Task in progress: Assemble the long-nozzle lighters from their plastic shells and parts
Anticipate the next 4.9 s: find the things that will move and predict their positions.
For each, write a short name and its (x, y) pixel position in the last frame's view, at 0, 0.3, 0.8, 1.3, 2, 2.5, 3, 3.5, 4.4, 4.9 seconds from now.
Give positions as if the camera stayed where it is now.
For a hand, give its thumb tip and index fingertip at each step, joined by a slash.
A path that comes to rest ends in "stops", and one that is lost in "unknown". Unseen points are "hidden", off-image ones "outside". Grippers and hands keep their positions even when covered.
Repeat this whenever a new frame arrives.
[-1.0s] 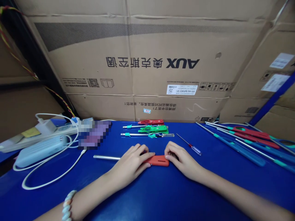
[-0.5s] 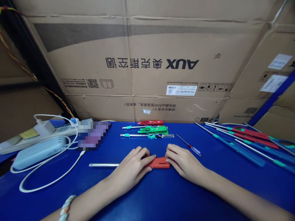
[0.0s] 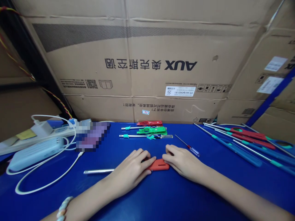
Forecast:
red long-nozzle lighter: (154, 165) (154, 167) (150, 159) (152, 164) (152, 170) (153, 169) (157, 172) (162, 180) stops
small purple-handled screwdriver: (189, 147) (189, 147) (188, 146) (188, 133) (175, 150) (174, 152) (178, 157) (177, 158) (178, 160) (179, 160)
left hand: (150, 169)/(159, 160) (151, 172)/(159, 161) (146, 167)/(157, 153) (149, 174)/(162, 167) (153, 176)/(165, 173) (151, 176)/(165, 171) (156, 180)/(168, 173) (161, 188)/(173, 181) (159, 188)/(176, 183) (158, 188)/(175, 181)
right hand: (165, 159)/(168, 165) (164, 162)/(170, 168) (188, 145)/(193, 146) (190, 135)/(189, 134) (180, 148)/(174, 145) (179, 151)/(172, 147) (175, 160)/(170, 152) (178, 155)/(167, 145) (180, 160)/(171, 149) (180, 160)/(171, 156)

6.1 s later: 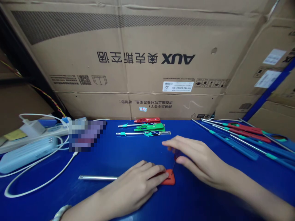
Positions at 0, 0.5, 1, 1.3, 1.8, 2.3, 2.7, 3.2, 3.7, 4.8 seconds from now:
small purple-handled screwdriver: (176, 158) (178, 160) (178, 160) (177, 160) (176, 157) (179, 159) (176, 159) (177, 161) (179, 165) (181, 152)
left hand: (157, 187)/(173, 179) (156, 188)/(173, 178) (156, 188)/(173, 178) (156, 188)/(173, 178) (156, 184)/(173, 178) (157, 184)/(174, 178) (149, 188)/(172, 178) (149, 182)/(170, 177) (149, 182)/(171, 176) (143, 185)/(171, 176)
right hand: (177, 157)/(164, 147) (178, 159)/(165, 153) (176, 163)/(172, 157) (177, 158)/(171, 154) (180, 154)/(168, 147) (176, 159)/(176, 162) (181, 159)/(168, 156) (181, 159)/(164, 155) (179, 166)/(177, 166) (178, 152)/(183, 151)

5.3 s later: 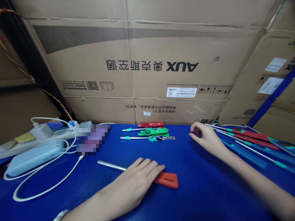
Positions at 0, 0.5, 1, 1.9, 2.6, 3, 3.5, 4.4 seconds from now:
red long-nozzle lighter: (160, 178) (155, 161) (160, 165) (170, 178) (221, 157) (225, 150) (225, 147) (232, 153)
small purple-handled screwdriver: (195, 133) (189, 142) (187, 151) (179, 182) (211, 149) (212, 141) (205, 140) hidden
left hand: (147, 179)/(166, 170) (142, 167)/(156, 164) (148, 168)/(162, 164) (148, 174)/(169, 168) (153, 177)/(169, 175) (151, 177)/(167, 174) (151, 176)/(166, 174) (148, 137)/(151, 135)
right hand: (192, 134)/(193, 133) (197, 147)/(189, 143) (202, 161)/(184, 154) (173, 195)/(168, 177) (212, 154)/(215, 151) (208, 140)/(208, 136) (204, 140)/(206, 141) (190, 140)/(185, 139)

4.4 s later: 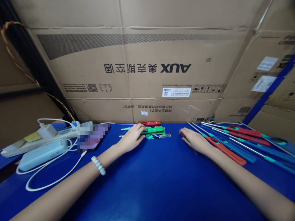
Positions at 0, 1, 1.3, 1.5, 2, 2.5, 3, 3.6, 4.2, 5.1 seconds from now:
green lighter shell half: (154, 129) (154, 139) (156, 149) (157, 157) (153, 146) (154, 151) (155, 152) (155, 151) (152, 149) (152, 149)
green lighter shell half with slot: (156, 133) (155, 143) (156, 152) (157, 160) (156, 160) (156, 161) (155, 161) (157, 159) stops
metal nozzle tube with wires: (136, 136) (131, 146) (129, 158) (128, 165) (134, 169) stops
clear gas tank: (166, 136) (167, 143) (170, 157) (171, 165) (173, 170) (173, 170) (173, 170) (173, 170) (173, 171) (173, 163)
teal plastic trigger: (149, 137) (149, 149) (149, 162) (150, 172) (149, 175) stops
left hand: (144, 135)/(148, 133) (144, 143)/(144, 146) (144, 154)/(144, 157) (143, 162)/(144, 165) (142, 151)/(142, 152) (144, 154)/(144, 153) (144, 159)/(148, 158) (144, 158)/(148, 155) (158, 150)/(158, 151) (158, 147)/(158, 152)
right hand: (184, 137)/(180, 136) (173, 144)/(168, 142) (175, 160)/(175, 158) (177, 171)/(177, 165) (173, 162)/(178, 160) (168, 160)/(166, 160) (169, 158)/(170, 160) (169, 155)/(169, 156) (178, 176)/(179, 169) (175, 164)/(178, 164)

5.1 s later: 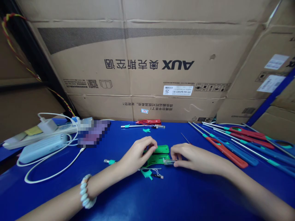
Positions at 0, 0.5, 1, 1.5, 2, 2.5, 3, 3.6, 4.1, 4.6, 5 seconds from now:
clear gas tank: (171, 162) (160, 151) (162, 155) (167, 167) (165, 170) (158, 164) (157, 163) (159, 163) (159, 165) (159, 161) (162, 153)
left hand: (156, 146)/(156, 151) (153, 153)/(151, 153) (155, 157)/(152, 156) (160, 165)/(157, 165) (160, 165)/(158, 175) (150, 161)/(146, 172) (154, 159)/(149, 173) (154, 160)/(148, 173) (156, 162)/(150, 174) (156, 162)/(152, 174) (157, 161)/(150, 176)
right hand: (174, 164)/(177, 164) (162, 154)/(160, 154) (161, 160)/(160, 158) (159, 166)/(159, 170) (157, 171)/(156, 172) (157, 166)/(157, 173) (157, 166)/(160, 174) (158, 165)/(157, 171) (158, 166)/(158, 173) (159, 162)/(162, 170) (163, 153)/(162, 159)

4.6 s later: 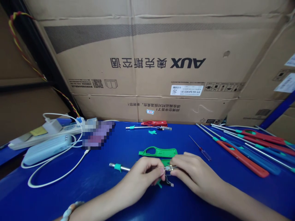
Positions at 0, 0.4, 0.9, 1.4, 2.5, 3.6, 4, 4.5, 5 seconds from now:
green lighter shell half: (160, 152) (160, 152) (160, 152) (160, 152) (169, 151) (162, 149) (159, 149) stops
metal nozzle tube with wires: (128, 169) (128, 169) (128, 169) (128, 169) (128, 169) (128, 169) (142, 175) stops
clear gas tank: (171, 168) (173, 159) (179, 143) (184, 140) (180, 145) (178, 148) (174, 158) (172, 172) (173, 171)
left hand: (168, 169)/(163, 182) (169, 168)/(161, 185) (148, 161)/(148, 161) (164, 150)/(168, 153) (167, 147)/(167, 151) (152, 160)/(153, 162) (152, 183)/(152, 180) (152, 181)/(154, 183) (150, 185)/(151, 187)
right hand: (170, 169)/(174, 177) (174, 158)/(173, 165) (178, 145)/(177, 150) (181, 145)/(181, 146) (179, 149)/(181, 151) (176, 151)/(179, 155) (175, 161)/(172, 163) (172, 176)/(174, 181) (174, 171)/(176, 178)

